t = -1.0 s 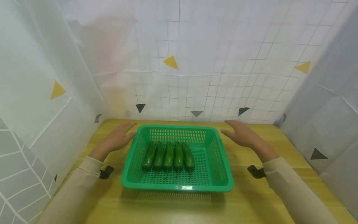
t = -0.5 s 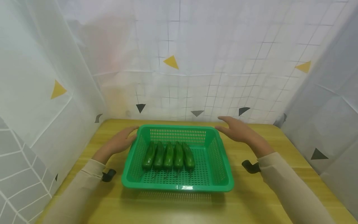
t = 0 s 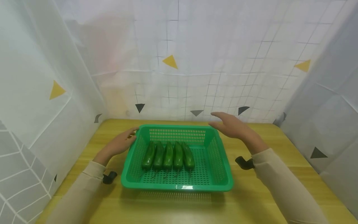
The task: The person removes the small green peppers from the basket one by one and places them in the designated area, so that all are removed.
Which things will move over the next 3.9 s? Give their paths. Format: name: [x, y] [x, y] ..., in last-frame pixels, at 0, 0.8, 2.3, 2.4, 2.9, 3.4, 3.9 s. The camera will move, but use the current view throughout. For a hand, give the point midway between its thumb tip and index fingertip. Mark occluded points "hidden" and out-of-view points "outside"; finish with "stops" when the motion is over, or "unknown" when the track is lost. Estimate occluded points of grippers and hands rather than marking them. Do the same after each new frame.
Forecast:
right hand: [214, 118] [203, 117] [190, 131] [190, 133] [189, 137] [191, 142] [191, 148]

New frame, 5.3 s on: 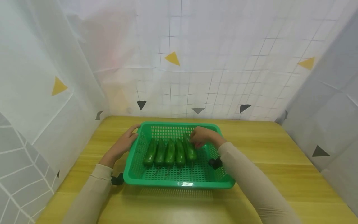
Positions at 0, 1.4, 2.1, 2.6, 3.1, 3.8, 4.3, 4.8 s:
small green pepper: [190, 148] [200, 134] [209, 131] [215, 131] [221, 133] [230, 133] [234, 138] [235, 143]
right hand: [195, 143] [204, 126] [214, 124] [219, 125] [224, 127] [232, 127] [237, 132] [238, 138]

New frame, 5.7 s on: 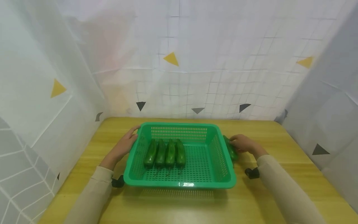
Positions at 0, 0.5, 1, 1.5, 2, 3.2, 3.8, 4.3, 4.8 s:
right hand: [234, 143] [233, 140] [231, 131] [228, 126] [226, 122] [218, 112] [211, 111] [202, 114] [197, 120]

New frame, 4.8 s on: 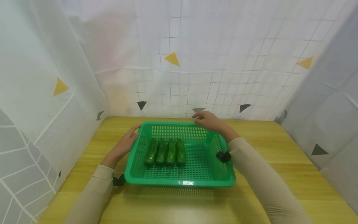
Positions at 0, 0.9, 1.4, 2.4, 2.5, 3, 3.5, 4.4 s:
small green pepper: [181, 152] [181, 152] [181, 152] [181, 153] [182, 152] [183, 149] [183, 147] [190, 137]
right hand: [197, 120] [187, 133] [186, 142] [184, 144] [184, 143] [185, 141] [185, 138] [194, 130]

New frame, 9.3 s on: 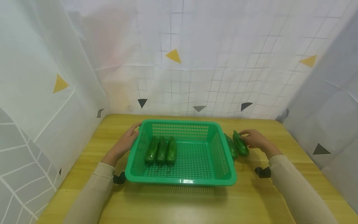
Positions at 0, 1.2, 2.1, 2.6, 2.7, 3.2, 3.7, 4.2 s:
right hand: [244, 137] [242, 138] [237, 130] [231, 126] [230, 126] [227, 123] [223, 120] [218, 116]

